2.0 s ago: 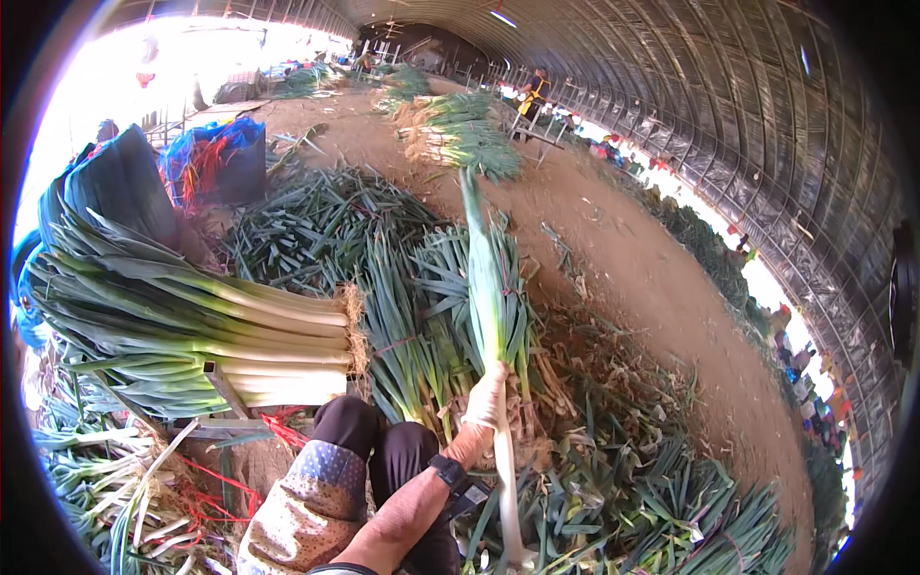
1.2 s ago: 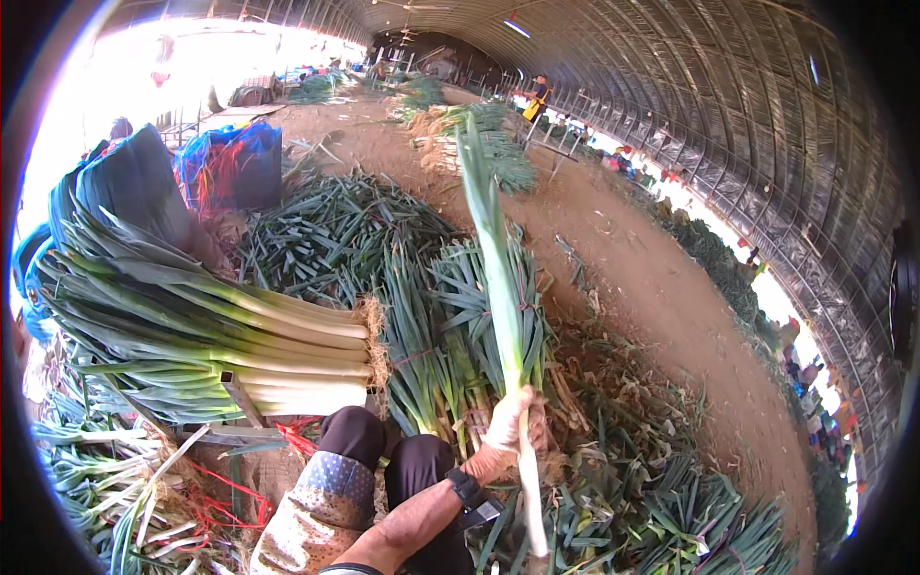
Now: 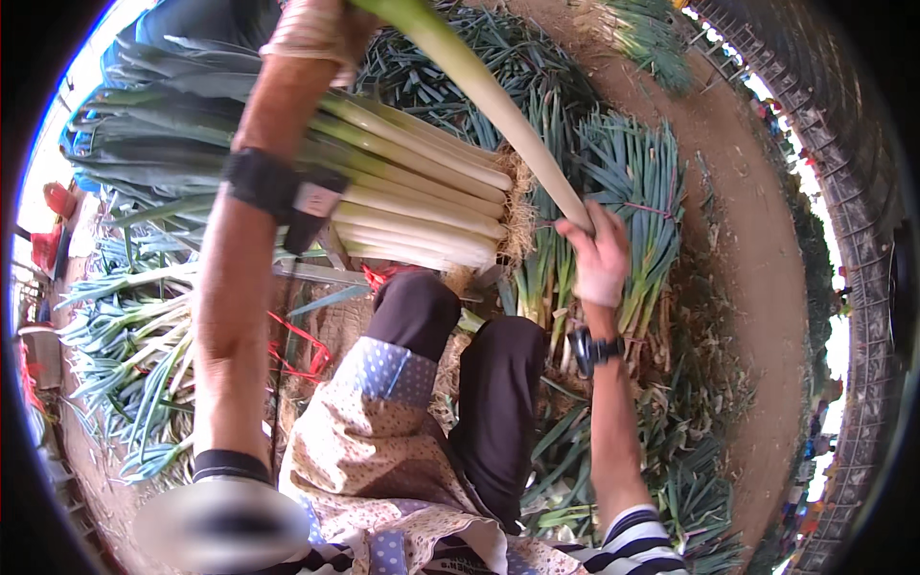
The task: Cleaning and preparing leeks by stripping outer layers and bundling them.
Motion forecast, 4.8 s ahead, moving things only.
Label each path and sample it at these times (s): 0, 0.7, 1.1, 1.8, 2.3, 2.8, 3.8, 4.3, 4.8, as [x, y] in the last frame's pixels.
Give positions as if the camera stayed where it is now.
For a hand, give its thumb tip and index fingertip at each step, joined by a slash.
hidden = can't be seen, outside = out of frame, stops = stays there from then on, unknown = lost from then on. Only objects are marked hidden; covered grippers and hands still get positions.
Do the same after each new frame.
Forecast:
peeled leek with long white stalk: [417, 23] [304, 74] [332, 99] [353, 108] [332, 109] [370, 105] hidden hidden hidden
left hand: outside [288, 62]/[278, 64] [334, 56]/[329, 36] [330, 97]/[332, 96] [315, 95]/[310, 96] [375, 76]/[375, 71] [460, 286]/[470, 287] [476, 289]/[473, 282] [473, 283]/[466, 279]
right hand: [563, 226]/[587, 206] [461, 162]/[472, 156] [478, 166]/[476, 159] [451, 175]/[462, 153] [445, 181]/[461, 154] [603, 232]/[605, 218] unknown

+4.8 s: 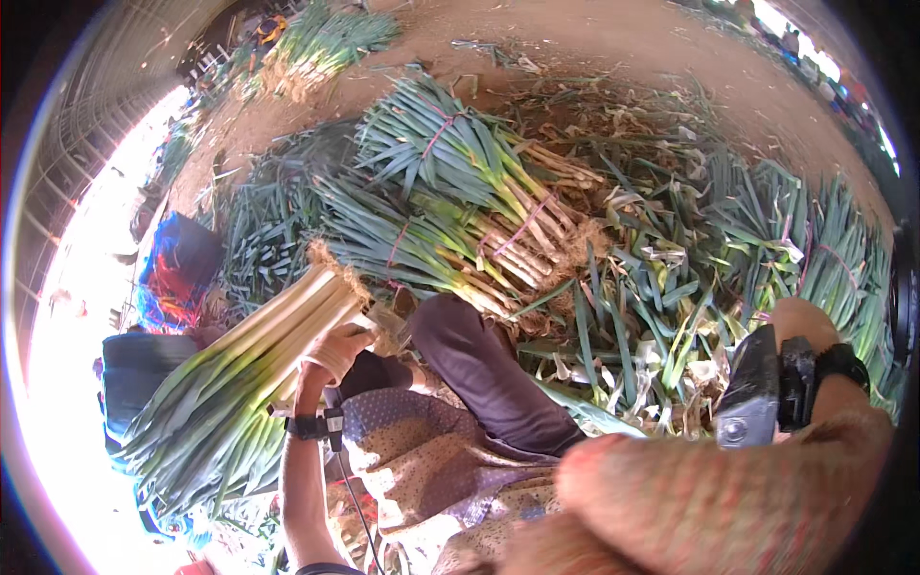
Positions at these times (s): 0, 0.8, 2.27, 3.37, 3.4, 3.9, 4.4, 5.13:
slender leek with green leaves: hidden hidden hidden hidden hidden [485, 158] [508, 165] [446, 205]
left hand: [369, 336]/[369, 337] [359, 238]/[372, 229] [396, 227]/[412, 225] [408, 219]/[425, 216] [409, 219]/[428, 216] [421, 211]/[436, 214] [404, 225]/[426, 226] [612, 256]/[620, 263]
right hand: [547, 570]/outside [551, 404]/[497, 361] [533, 248]/[527, 235] [644, 268]/[643, 266] [656, 276]/[655, 270] [595, 253]/[591, 241] [541, 242]/[552, 237] [639, 385]/[662, 369]

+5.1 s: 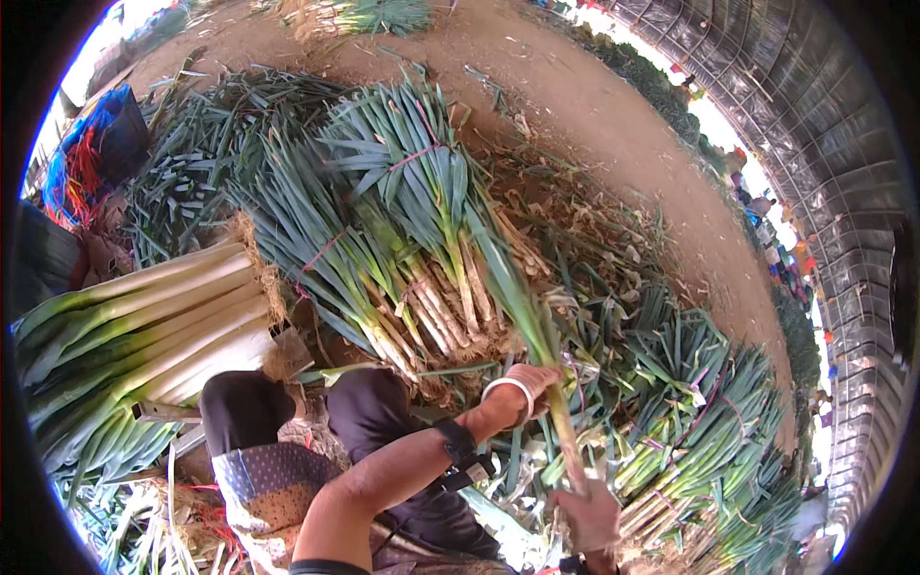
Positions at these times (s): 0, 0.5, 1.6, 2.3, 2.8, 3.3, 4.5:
slender leek with green leaves: [540, 345] [637, 450] [611, 390] [480, 310] [465, 301] [510, 325] [543, 332]
left hand: [561, 369]/[561, 376] [575, 364]/[576, 348] [474, 270]/[498, 268] [475, 271]/[485, 270] [438, 254]/[471, 257] [465, 269]/[471, 262] [514, 283]/[520, 285]
right hand: [554, 496]/[577, 485] [533, 472]/[548, 467] [524, 456]/[535, 440] [558, 335]/[543, 334] [603, 480]/[616, 472] [505, 423]/[526, 406] [525, 434]/[528, 429]

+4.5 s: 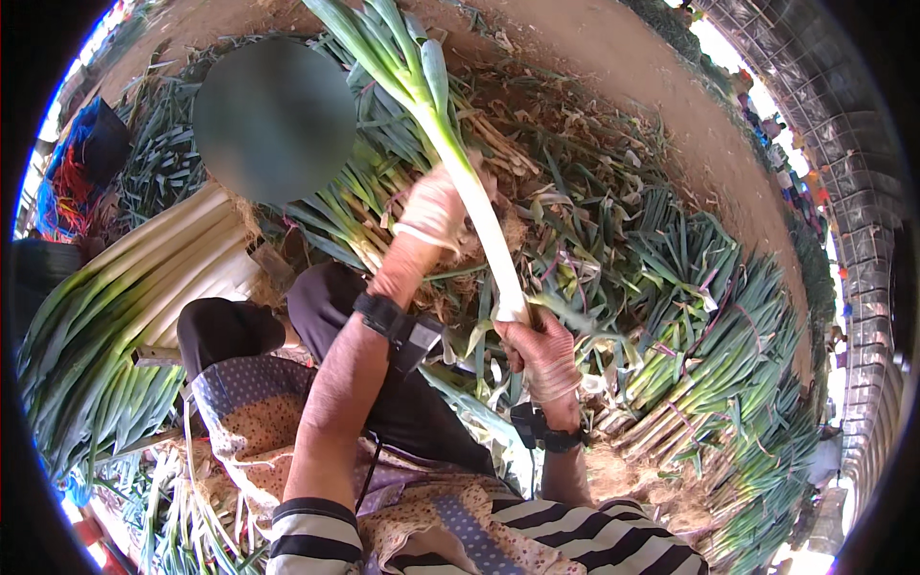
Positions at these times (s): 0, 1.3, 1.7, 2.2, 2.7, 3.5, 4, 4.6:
slender leek with green leaves: [456, 161] [366, 176] [359, 194] [403, 219] [376, 222] [372, 206] [371, 212] [373, 214]
left hand: [470, 157]/[483, 165] [325, 151]/[398, 143] [284, 156]/[365, 166] [324, 158]/[407, 181] [280, 164]/[366, 169] [311, 144]/[364, 138] [292, 146]/[353, 150] [311, 149]/[377, 164]
right hand: [502, 323]/[507, 319] [436, 258]/[453, 237] [503, 295]/[514, 300] [523, 340]/[530, 344] [572, 425]/[578, 427] [496, 344]/[481, 351] [540, 441]/[536, 422] [568, 453]/[570, 443]

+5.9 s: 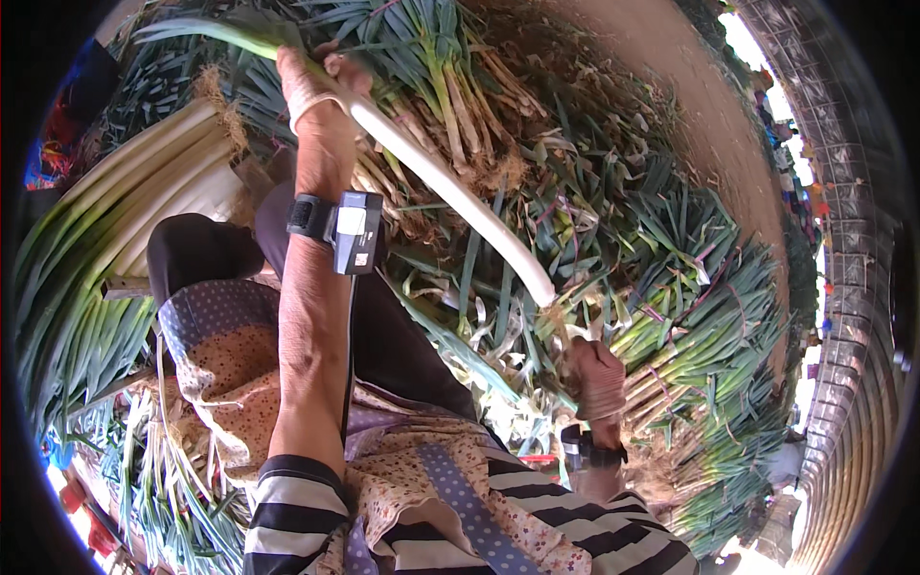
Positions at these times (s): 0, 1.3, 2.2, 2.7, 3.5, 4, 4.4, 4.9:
slender leek with green leaves: [352, 103] [314, 51] hidden [192, 458] hidden hidden hidden hidden
thick leek with broad green leaves: hidden hidden hidden hidden [430, 78] [430, 78] [432, 81] [448, 59]
left hand: [286, 51]/[329, 54] [294, 41]/[353, 33] unknown
right hand: [571, 344]/[569, 343] [594, 297]/[602, 276] [496, 175]/[499, 165] [526, 211]/[529, 201] [465, 261]/[469, 258] [449, 158]/[459, 152] [437, 164]/[452, 167] [462, 219]/[461, 213]

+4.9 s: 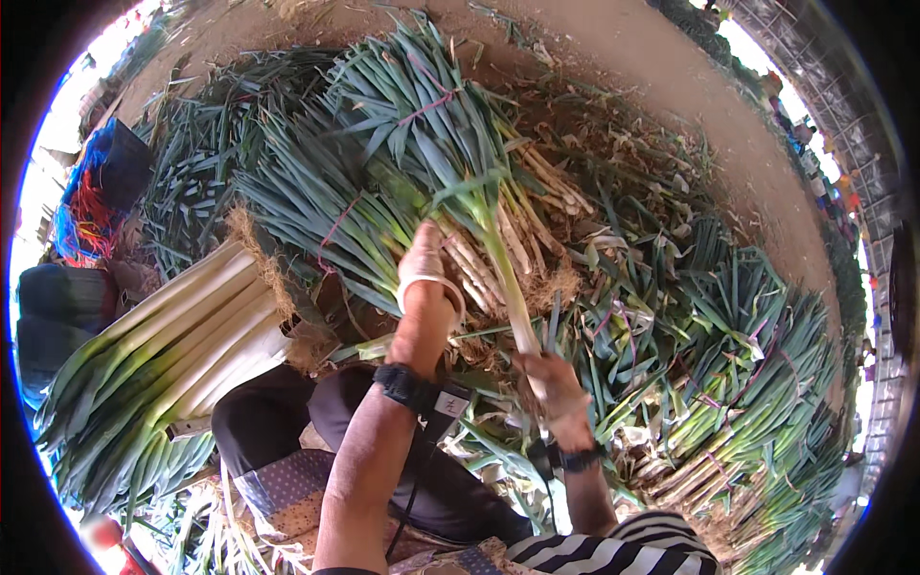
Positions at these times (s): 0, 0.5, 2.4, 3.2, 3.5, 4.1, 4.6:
thick leek with broad green leaves: [492, 237] [640, 405] [530, 296] [517, 294] [514, 299] [467, 291] [479, 317]
left hand: [425, 221]/[438, 237] [640, 345]/[629, 364] [548, 280]/[542, 267] [525, 260]/[526, 256] [514, 255]/[521, 238] [387, 250]/[489, 259] [408, 272]/[515, 280]
right hand: [520, 374]/[518, 364] [617, 527]/[636, 512] [629, 255]/[625, 249] [642, 273]/[660, 269] [545, 317]/[548, 298] [599, 440]/[608, 432] [506, 357]/[502, 337]

